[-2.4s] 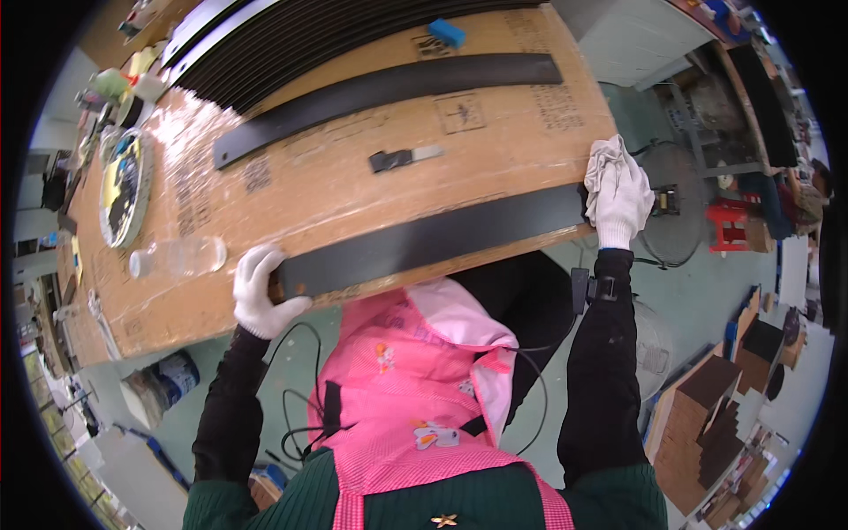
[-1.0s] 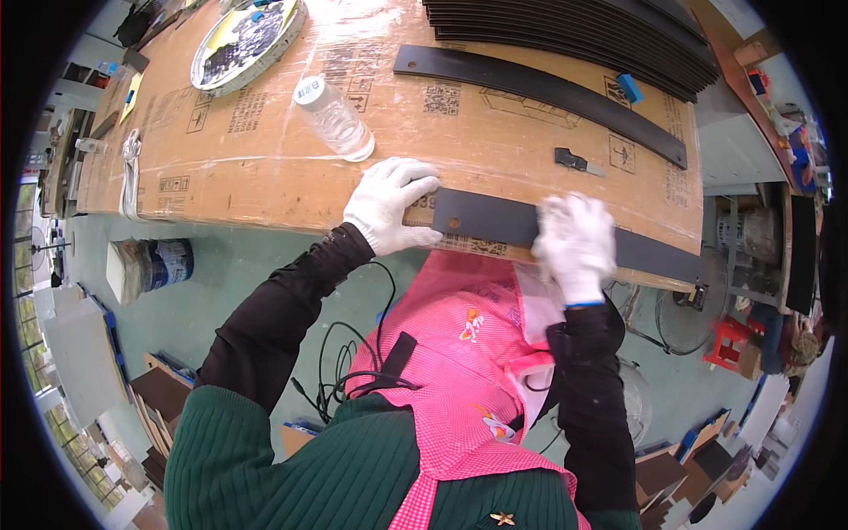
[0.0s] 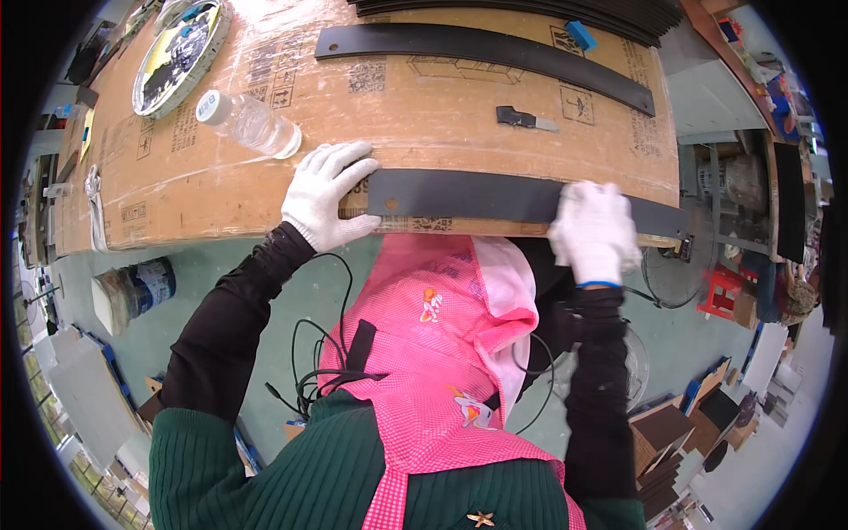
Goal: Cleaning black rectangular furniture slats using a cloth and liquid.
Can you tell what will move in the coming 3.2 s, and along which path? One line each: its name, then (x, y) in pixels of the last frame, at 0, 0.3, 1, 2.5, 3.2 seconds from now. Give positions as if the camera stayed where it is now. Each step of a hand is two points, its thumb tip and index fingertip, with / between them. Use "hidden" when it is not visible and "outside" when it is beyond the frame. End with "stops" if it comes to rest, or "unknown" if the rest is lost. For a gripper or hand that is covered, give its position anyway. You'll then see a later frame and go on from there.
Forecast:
white cleaning cloth: (583, 205) (512, 191) (631, 194) (697, 249) (645, 255)
left hand: (368, 219)/(375, 162) (355, 219)/(361, 164) (345, 218)/(350, 168) (352, 219)/(360, 169) (365, 214)/(372, 160)
right hand: (564, 197)/(565, 201) (500, 196)/(504, 194) (629, 186)/(632, 192) (707, 231)/(711, 239) (651, 219)/(648, 212)

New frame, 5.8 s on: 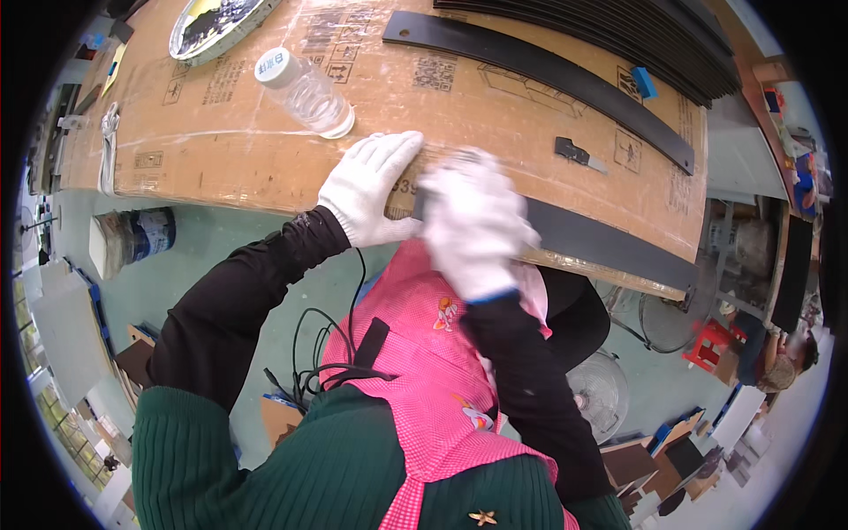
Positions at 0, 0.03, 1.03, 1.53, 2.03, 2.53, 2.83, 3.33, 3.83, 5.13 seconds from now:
long black slat: (590, 238) (590, 238) (584, 235) (592, 241) (575, 229) (580, 231) (607, 280) (586, 310) (585, 294) (572, 245)
white cleaning cloth: (464, 175) (434, 172) (583, 215) (581, 200) (610, 235) (622, 321) (616, 358) (643, 280) (629, 268) (505, 244)
left hand: (412, 215)/(419, 141) (413, 213)/(419, 139) (374, 212)/(392, 162) (398, 217)/(414, 155) (384, 214)/(406, 162) (404, 220)/(428, 171) (457, 269)/(465, 301) (461, 275)/(486, 328) (451, 246)/(479, 307) (384, 204)/(413, 243)
right hand: (459, 197)/(465, 185) (440, 198)/(447, 179) (571, 222)/(572, 215) (567, 204)/(574, 193) (594, 248)/(600, 237) (648, 318)/(636, 314) (639, 355)/(633, 345) (618, 276)/(622, 261) (600, 263)/(606, 250) (506, 277)/(503, 265)

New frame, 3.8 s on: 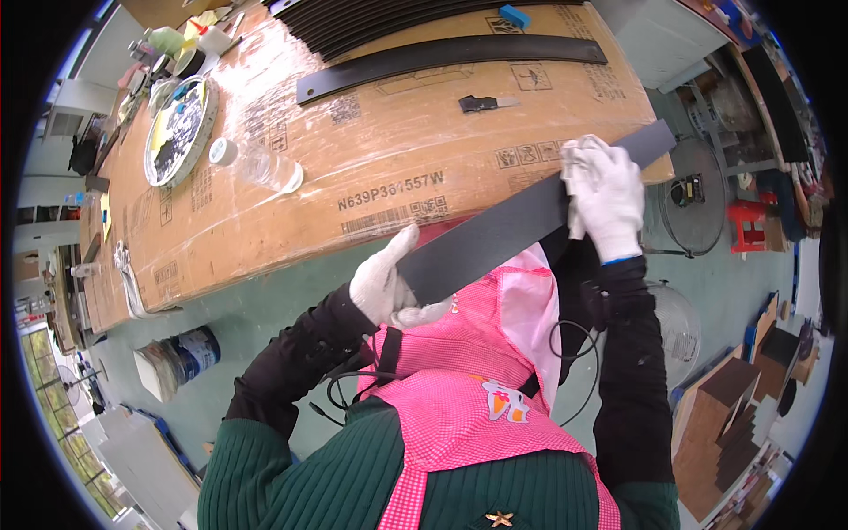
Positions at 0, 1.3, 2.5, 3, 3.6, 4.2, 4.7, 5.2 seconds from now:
long black slat: (543, 205) (522, 178) (477, 214) (486, 202) (475, 201) (479, 200) (511, 191) (532, 204)
white cleaning cloth: (580, 166) (455, 203) (482, 188) (468, 196) (533, 189) (465, 189) (672, 133) (617, 165)
left hand: (406, 222)/(455, 263) (351, 221)/(385, 240) (300, 250)/(327, 261) (302, 250)/(322, 264) (305, 246)/(333, 267) (296, 243)/(326, 253) (333, 234)/(372, 246) (367, 294)/(382, 263)
right hand: (552, 177)/(550, 162) (471, 230)/(462, 220) (496, 199)/(491, 174) (495, 201)/(500, 183) (539, 191)/(542, 176) (483, 207)/(483, 196) (656, 131)/(661, 127) (607, 164)/(601, 147)

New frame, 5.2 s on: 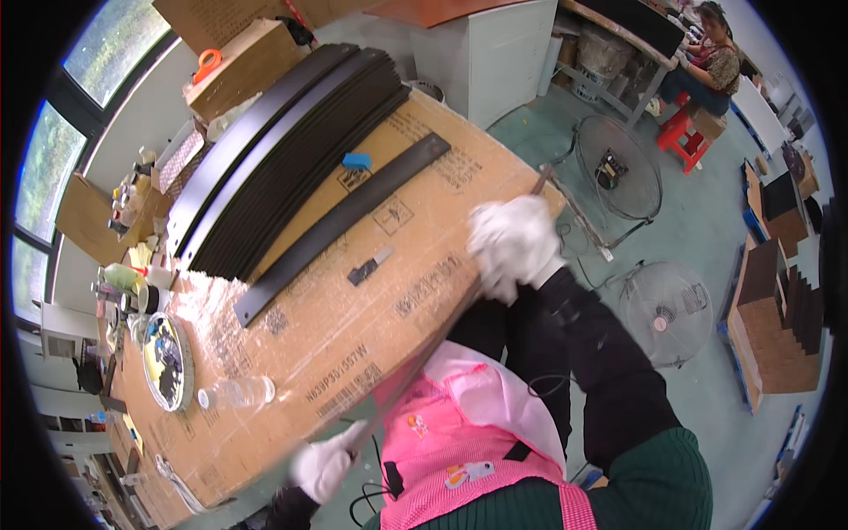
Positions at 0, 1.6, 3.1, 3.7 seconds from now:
long black slat: (450, 318) (465, 284) (448, 265) (440, 274)
white cleaning cloth: (493, 245) (522, 134) (574, 213) (370, 355)
left hand: (355, 455)/(357, 426) (344, 443)/(371, 454) (376, 417)/(353, 370) (357, 394)/(320, 361)
right hand: (483, 251)/(471, 239) (530, 125)/(526, 131) (576, 197)/(575, 199) (382, 358)/(379, 345)

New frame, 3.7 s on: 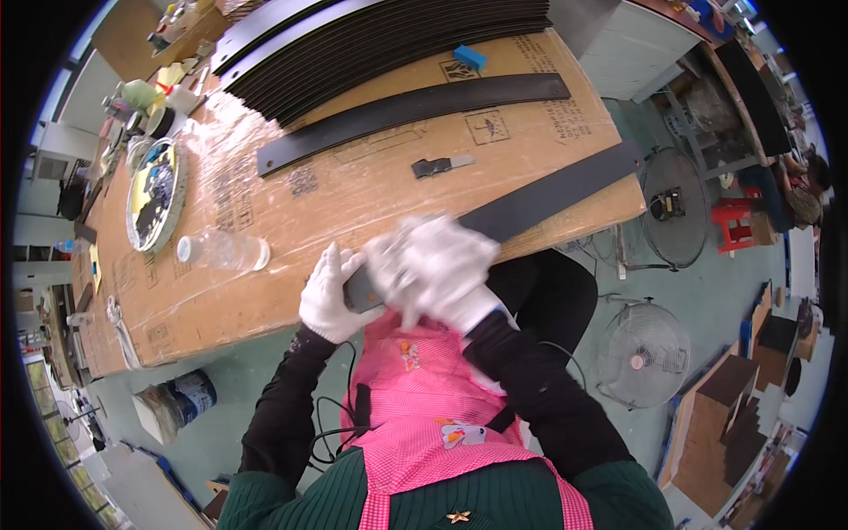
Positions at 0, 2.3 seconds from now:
white cleaning cloth: (404, 258) (372, 253)
right hand: (415, 267)/(419, 252) (358, 317)/(361, 301)

